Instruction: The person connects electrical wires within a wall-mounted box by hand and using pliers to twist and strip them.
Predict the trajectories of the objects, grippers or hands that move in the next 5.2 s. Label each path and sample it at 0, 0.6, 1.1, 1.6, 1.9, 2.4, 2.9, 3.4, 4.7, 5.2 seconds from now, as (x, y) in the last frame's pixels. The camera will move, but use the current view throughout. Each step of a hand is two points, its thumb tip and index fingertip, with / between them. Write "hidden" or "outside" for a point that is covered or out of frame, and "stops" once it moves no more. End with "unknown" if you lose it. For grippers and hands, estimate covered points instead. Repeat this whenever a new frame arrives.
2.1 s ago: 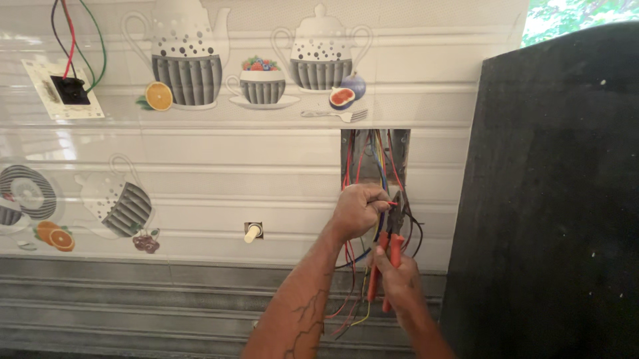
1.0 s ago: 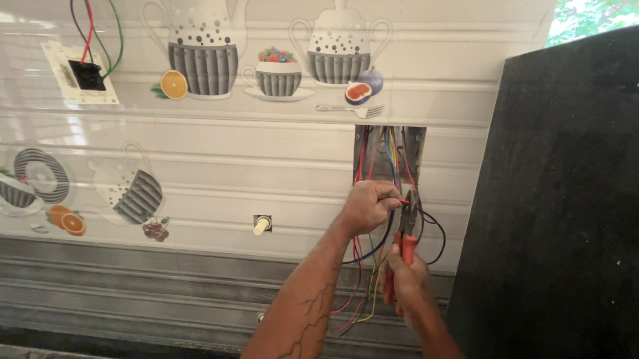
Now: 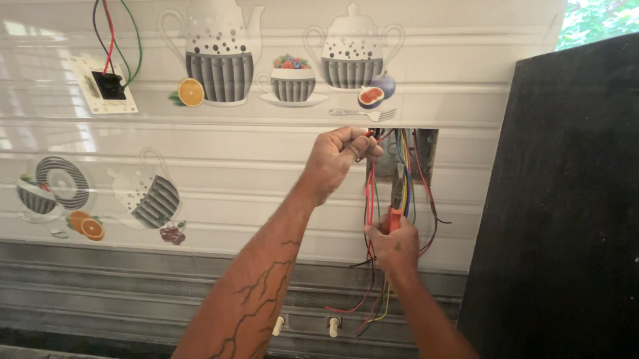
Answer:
orange-handled pliers: (395, 211) (452, 235) (437, 315) (415, 275) (416, 275) (420, 257) (419, 253) (421, 256) (418, 259) (434, 169)
bundle of colored electrical wires: (389, 214) (403, 216) (404, 228) (411, 222) (407, 223) (406, 223) (403, 222) (405, 224) (399, 218) (399, 217)
left hand: (367, 138)/(375, 144) (411, 204)/(406, 198) (407, 228)/(416, 229) (425, 226)/(428, 222) (427, 220)/(423, 216) (423, 220)/(416, 217) (423, 215)/(414, 212) (422, 219)/(417, 216) (408, 190)/(408, 196) (384, 183)/(387, 191)
right hand: (365, 225)/(374, 227) (415, 236)/(429, 234) (414, 330)/(414, 317) (409, 288)/(395, 287) (406, 282)/(394, 282) (409, 259)/(398, 273) (407, 255)/(399, 269) (407, 247)/(402, 269) (402, 252)/(397, 258) (417, 168)/(421, 169)

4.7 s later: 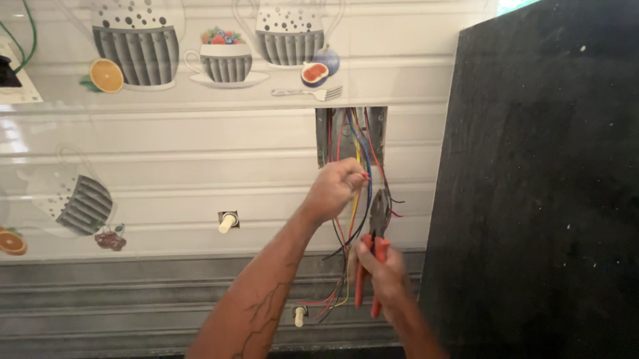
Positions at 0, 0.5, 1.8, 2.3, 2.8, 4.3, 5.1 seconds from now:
orange-handled pliers: (374, 244) (384, 151) (384, 193) (382, 283) hidden (374, 241) (368, 247)
left hand: (361, 174)/(362, 180) (336, 170)/(340, 177) (339, 180)/(342, 187) (353, 218)/(359, 223) (363, 218)/(367, 217) (374, 204)/(373, 198) (370, 206)/(367, 198)
right hand: (358, 239)/(354, 245) (368, 151)/(372, 152) (361, 192)/(372, 216) (360, 280)/(361, 281) (365, 318)/(370, 314) (361, 262)/(355, 263) (355, 249)/(350, 266)

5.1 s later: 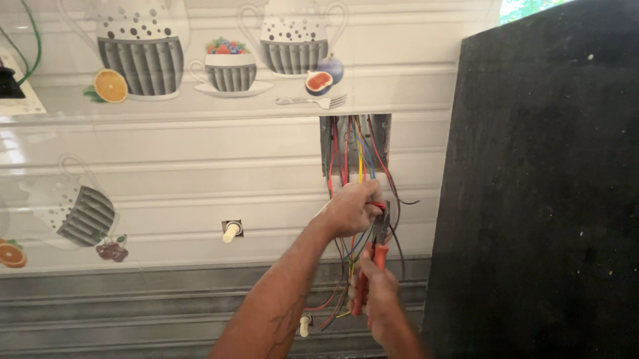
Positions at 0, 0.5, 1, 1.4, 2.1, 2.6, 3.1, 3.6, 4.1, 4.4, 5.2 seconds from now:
orange-handled pliers: (375, 250) (367, 279) (380, 295) (428, 152) (419, 173) (356, 273) (421, 262) (415, 249) (422, 235) (434, 245) (394, 214)
left hand: (376, 210)/(373, 202) (376, 204)/(372, 198) (374, 203)/(373, 197) (348, 166)/(348, 167) (332, 190)/(330, 189) (324, 189)/(323, 185) (320, 189)/(327, 185) (322, 190)/(326, 185) (322, 196)/(323, 189) (342, 206)/(351, 205) (353, 216)/(360, 211)
right hand: (363, 253)/(358, 270) (351, 284)/(348, 296) (359, 304)/(366, 311) (406, 165)/(404, 167) (479, 148)/(455, 151) (378, 259)/(376, 254) (452, 255)/(396, 211) (472, 221)/(396, 172) (487, 209)/(411, 157) (496, 219)/(413, 171) (447, 210)/(386, 145)

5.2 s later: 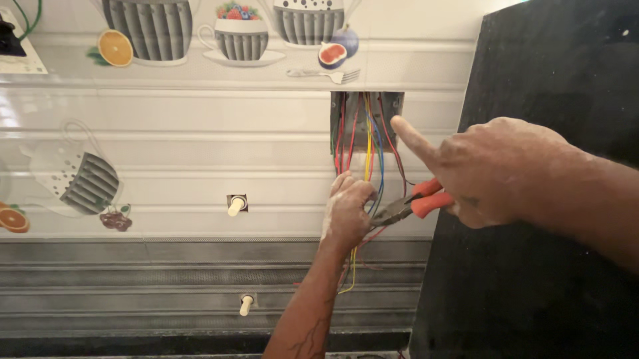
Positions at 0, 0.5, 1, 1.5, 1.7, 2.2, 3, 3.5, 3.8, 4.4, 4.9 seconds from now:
orange-handled pliers: (416, 201) (434, 263) (439, 262) (460, 249) (449, 257) (454, 262) (437, 272) (440, 274) (445, 279) (437, 294) (433, 295)
left hand: (366, 202)/(373, 197) (363, 207)/(374, 200) (365, 204)/(378, 197) (370, 197)/(378, 184) (393, 170)/(373, 136) (390, 131)/(373, 119) (364, 135)/(361, 131) (353, 129)/(357, 125) (376, 141)/(379, 130) (374, 148)/(359, 123) (385, 137)/(353, 144)
right hand: (474, 199)/(411, 131) (483, 263)/(410, 196) (489, 269)/(416, 194) (511, 264)/(450, 194) (502, 275)/(441, 202) (508, 285)/(462, 217) (490, 294)/(450, 231) (494, 299)/(467, 236) (499, 303)/(469, 243) (494, 313)/(464, 257) (490, 316)/(463, 255)

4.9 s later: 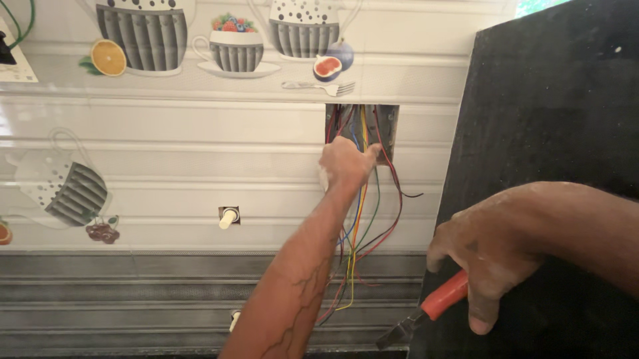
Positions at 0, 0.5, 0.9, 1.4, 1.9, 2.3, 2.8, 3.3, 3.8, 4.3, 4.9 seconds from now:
orange-handled pliers: (429, 309) (426, 319) (419, 319) (413, 318) (417, 325) (417, 321) (417, 322) (420, 326) (416, 325) (419, 314) (415, 325)
left hand: (379, 148)/(347, 154) (361, 137)/(354, 141) (364, 151)/(372, 141) (357, 145)/(356, 154) (358, 145)/(358, 151) (367, 147)/(356, 155) (354, 138)/(349, 157) (362, 145)/(359, 154) (363, 156)/(366, 153) (333, 133)/(341, 149) (306, 134)/(327, 155)
right hand: (488, 331)/(459, 267) (485, 341)/(464, 285) (477, 343)/(459, 293) (472, 339)/(448, 289) (477, 344)/(457, 292) (471, 346)/(440, 292) (474, 345)/(457, 295) (470, 350)/(450, 291) (473, 343)/(449, 290) (470, 335)/(431, 249) (474, 344)/(431, 257)

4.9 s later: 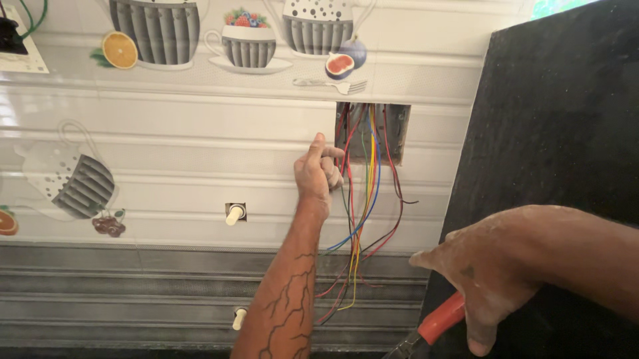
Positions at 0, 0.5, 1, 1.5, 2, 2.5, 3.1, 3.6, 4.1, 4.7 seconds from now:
right hand: (491, 352)/(443, 261) (486, 352)/(439, 263) (488, 353)/(445, 272) (492, 353)/(447, 278) (489, 356)/(449, 281) (487, 351)/(445, 282) outside/(445, 293) outside/(448, 294) outside/(446, 299) outside/(448, 298)

